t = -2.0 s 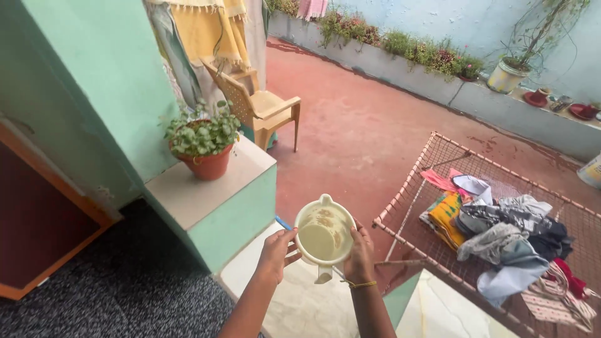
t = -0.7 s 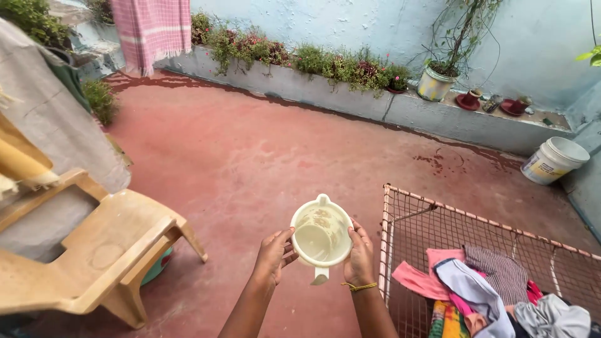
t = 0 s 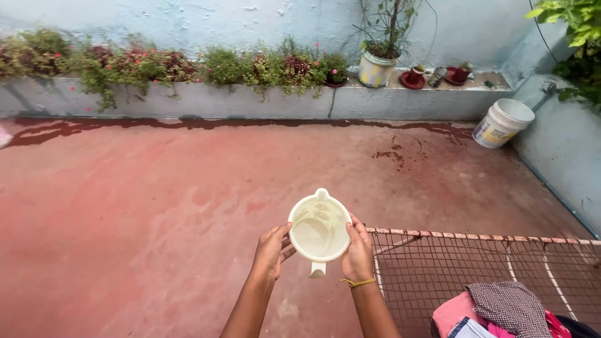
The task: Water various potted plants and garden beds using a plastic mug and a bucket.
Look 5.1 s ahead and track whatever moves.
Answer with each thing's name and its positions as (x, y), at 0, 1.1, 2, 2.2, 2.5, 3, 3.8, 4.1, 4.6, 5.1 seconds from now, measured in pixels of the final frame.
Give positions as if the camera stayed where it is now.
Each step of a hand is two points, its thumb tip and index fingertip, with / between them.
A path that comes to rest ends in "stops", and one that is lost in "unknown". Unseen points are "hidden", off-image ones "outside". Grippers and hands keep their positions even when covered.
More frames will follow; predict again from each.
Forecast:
cream plastic mug: (320, 228) (393, 104) (443, 96) (444, 96) (450, 91) (438, 90) (395, 143) (392, 188) (377, 242) (372, 260)
left hand: (288, 224)/(294, 228) (379, 78)/(380, 83) (435, 69)/(433, 72) (438, 68)/(437, 72) (445, 66)/(443, 68) (434, 67)/(434, 69) (416, 131)/(415, 132) (427, 180)/(419, 183) (409, 234)/(401, 240) (399, 256)/(393, 266)
right hand: (350, 223)/(345, 212) (414, 86)/(412, 83) (466, 76)/(464, 75) (466, 75)/(464, 74) (472, 67)/(469, 67) (457, 65)/(453, 65) (412, 112)/(404, 113) (408, 155)/(401, 158) (393, 211)/(381, 214) (385, 227)/(372, 232)

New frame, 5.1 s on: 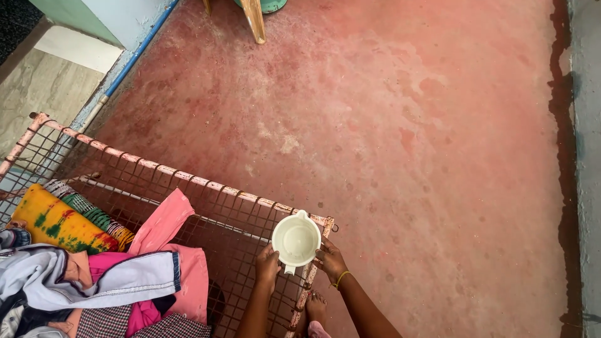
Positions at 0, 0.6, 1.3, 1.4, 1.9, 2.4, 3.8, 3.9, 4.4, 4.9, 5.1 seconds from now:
cream plastic mug: (296, 240) (292, 236) (286, 226) (286, 226) (286, 226) hidden hidden hidden hidden hidden hidden
left hand: (276, 252)/(271, 243) (300, 272)/(287, 255) outside outside outside outside outside outside outside outside outside
right hand: (317, 251)/(319, 234) (341, 273)/(345, 256) outside outside outside outside outside outside outside outside outside

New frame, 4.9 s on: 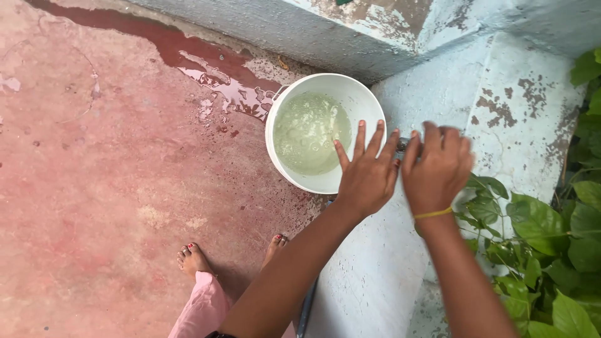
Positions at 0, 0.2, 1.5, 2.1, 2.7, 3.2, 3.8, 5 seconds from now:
white plastic bucket with printed label: (325, 133) (325, 133) (264, 121) (99, 91) (107, 97) (120, 103) (58, 104) outside
metal tap handle: (445, 148) (455, 158) hidden hidden hidden hidden hidden hidden
left hand: (401, 164)/(398, 132) (349, 157)/(341, 133) (183, 126)/(185, 119) outside outside outside outside outside
right hand: (418, 133)/(427, 127) (365, 154)/(365, 153) (315, 128)/(323, 134) (147, 112)/(160, 113) (148, 103)/(161, 106) (155, 107)/(170, 109) (56, 104)/(62, 98) outside

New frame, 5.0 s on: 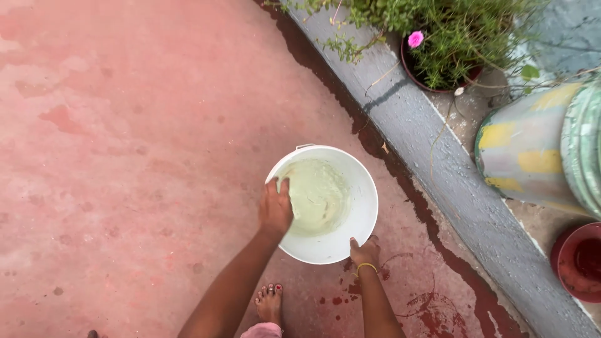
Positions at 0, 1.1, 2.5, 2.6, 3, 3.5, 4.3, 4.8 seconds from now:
cream plastic mug: hidden outside outside outside outside outside (307, 287) (313, 253)
left hand: (285, 185)/(276, 178) outside outside outside outside outside (283, 266)/(276, 275) (290, 244)/(282, 250)
right hand: (354, 240)/(369, 237) outside outside outside outside outside/(348, 329) (333, 267)/(341, 262) (314, 261)/(337, 246)

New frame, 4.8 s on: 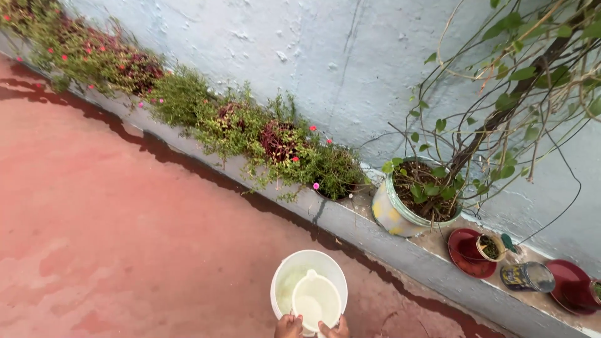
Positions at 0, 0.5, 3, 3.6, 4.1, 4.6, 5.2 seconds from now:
cream plastic mug: (316, 301) (314, 284) (331, 277) (327, 301) (197, 326) outside outside
left hand: (302, 313)/(300, 320) (301, 305)/(296, 306) (315, 284)/(311, 284) (305, 297)/(297, 300) (192, 320)/(185, 317) outside outside
right hand: (322, 319)/(331, 306) (317, 311)/(333, 293) (346, 281)/(345, 283) (345, 289)/(346, 295) (246, 297)/(248, 298) (51, 322)/(55, 320) outside

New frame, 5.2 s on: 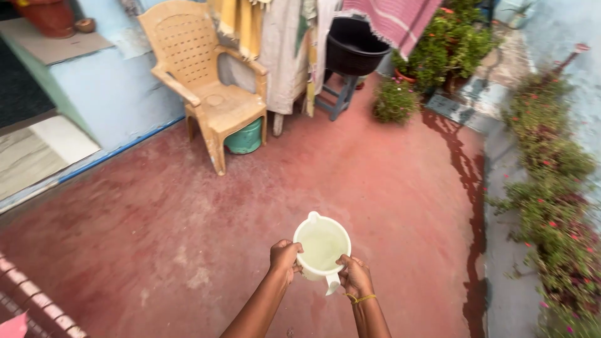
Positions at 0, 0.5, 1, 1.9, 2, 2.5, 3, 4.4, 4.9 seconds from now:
cream plastic mug: (322, 247) (220, 187) (121, 138) outside outside outside outside outside outside
left hand: (301, 250)/(296, 249) (200, 189)/(197, 194) (97, 141)/(96, 148) outside outside outside outside outside outside
right hand: (339, 261)/(340, 262) (240, 192)/(240, 192) (145, 141)/(145, 141) (7, 86)/(9, 85) outside outside outside outside outside

